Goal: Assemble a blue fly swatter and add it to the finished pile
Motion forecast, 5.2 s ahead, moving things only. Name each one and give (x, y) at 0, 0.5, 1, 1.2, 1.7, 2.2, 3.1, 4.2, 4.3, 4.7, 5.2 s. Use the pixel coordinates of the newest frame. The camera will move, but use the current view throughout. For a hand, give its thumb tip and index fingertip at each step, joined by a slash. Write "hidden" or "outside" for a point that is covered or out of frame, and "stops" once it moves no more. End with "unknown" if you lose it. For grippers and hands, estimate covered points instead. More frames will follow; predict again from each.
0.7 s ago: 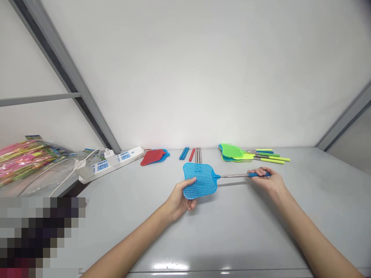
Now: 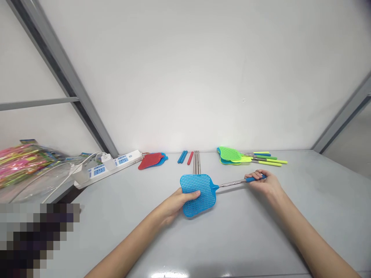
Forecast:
blue fly swatter with metal shaft: (216, 187) (206, 185) (203, 193) (203, 193) (203, 197) (207, 203) (210, 205) (208, 195) stops
left hand: (200, 193)/(205, 186) (198, 194)/(188, 169) (206, 202)/(208, 185) (206, 202)/(208, 191) (204, 199)/(207, 201) (208, 205)/(204, 213) (209, 202)/(205, 215) (208, 195)/(205, 205) (207, 195)/(205, 205) (208, 194)/(203, 204) (206, 195)/(201, 205)
right hand: (257, 172)/(263, 174) (250, 174)/(255, 176) (244, 176)/(250, 178) (243, 177)/(249, 179) (241, 176)/(246, 180) (242, 174)/(245, 176) (245, 179)/(252, 186) (245, 177)/(247, 183) (245, 177)/(247, 183) (245, 178)/(243, 180) (241, 182)/(242, 181)

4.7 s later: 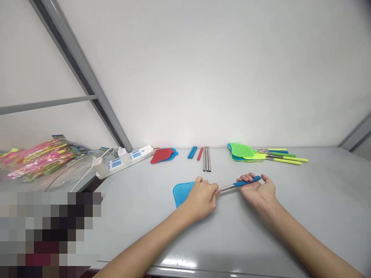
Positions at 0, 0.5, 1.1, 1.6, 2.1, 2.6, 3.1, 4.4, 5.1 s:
left hand: (219, 190)/(214, 200) (217, 191)/(212, 201) (214, 194)/(209, 205) (217, 196)/(211, 207) (223, 194)/(216, 206) (217, 193)/(209, 203) (214, 192)/(210, 205) (199, 177)/(193, 177) (197, 176)/(197, 178)
right hand: (259, 175)/(257, 178) (253, 179)/(255, 179) (255, 179)/(257, 186) (260, 183)/(262, 192) (266, 174)/(267, 186) (253, 173)/(261, 177) (259, 174)/(264, 187) (262, 175)/(268, 186) (263, 175)/(269, 185)

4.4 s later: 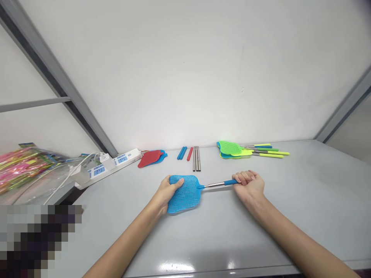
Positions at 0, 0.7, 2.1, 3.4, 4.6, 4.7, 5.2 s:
blue fly swatter with metal shaft: (202, 187) (205, 185) (212, 182) (214, 178) stops
left hand: (188, 178)/(182, 178) (186, 177)/(187, 179) (176, 168)/(182, 165) (194, 181)/(198, 180) (195, 179)/(196, 186) (195, 179)/(196, 187) (197, 181)/(201, 184)
right hand: (249, 171)/(254, 181) (250, 171)/(256, 180) (252, 165)/(261, 174) (256, 166)/(265, 174) (253, 169)/(254, 169) (254, 169)/(254, 169) (258, 171)/(253, 170)

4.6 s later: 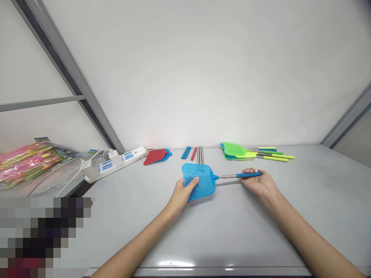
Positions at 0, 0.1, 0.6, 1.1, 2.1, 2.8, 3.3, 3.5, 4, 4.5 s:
blue fly swatter with metal shaft: (217, 178) (217, 178) (219, 178) (219, 179) (217, 181) (218, 186) (218, 182) (219, 183) (215, 184) (215, 186)
left hand: (199, 177)/(199, 185) (199, 177)/(200, 185) (201, 179)/(205, 183) (202, 179)/(205, 184) (196, 176)/(208, 176) (194, 175)/(210, 172) (190, 172)/(211, 174) (190, 173)/(209, 175) (188, 171)/(206, 170) (187, 171)/(200, 166)

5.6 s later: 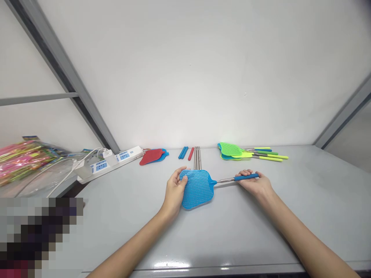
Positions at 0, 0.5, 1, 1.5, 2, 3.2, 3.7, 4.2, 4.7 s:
blue fly swatter with metal shaft: (214, 182) (216, 182) (217, 178) (210, 173) (210, 174) (211, 176) stops
left hand: (190, 175)/(188, 167) (189, 176)/(186, 168) (192, 178)/(193, 170) (187, 173)/(193, 172) (184, 171)/(193, 177) (194, 178)/(199, 172) (193, 180)/(198, 175) (194, 178)/(196, 169) (191, 177)/(186, 166)
right hand: (254, 173)/(255, 174) (257, 173)/(257, 174) (257, 174)/(258, 172) (237, 163)/(235, 165) (224, 169)/(218, 169) (223, 169)/(230, 181) (223, 171)/(227, 180) (225, 169)/(225, 175) (226, 168)/(224, 173)

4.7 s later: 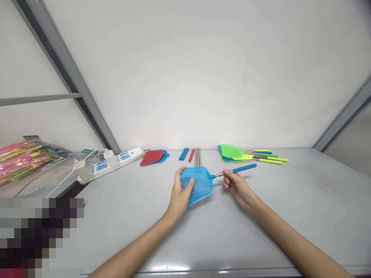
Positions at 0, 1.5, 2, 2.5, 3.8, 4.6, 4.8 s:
blue fly swatter with metal shaft: (213, 177) (240, 153) (241, 155) hidden (239, 151) stops
blue mesh swatter head: (163, 158) (163, 158) (163, 158) (163, 158) (163, 156) (181, 167) (186, 183)
metal rod: (201, 158) (201, 158) (201, 158) (201, 158) (200, 158) (212, 171) (220, 175)
left hand: (192, 178)/(187, 167) (160, 165)/(159, 159) (161, 166)/(161, 162) (162, 168)/(159, 163) (172, 165)/(168, 160) (180, 165)/(186, 168) (181, 167)/(189, 172)
right hand: (227, 170)/(225, 175) (251, 151)/(250, 154) (248, 151)/(248, 155) unknown

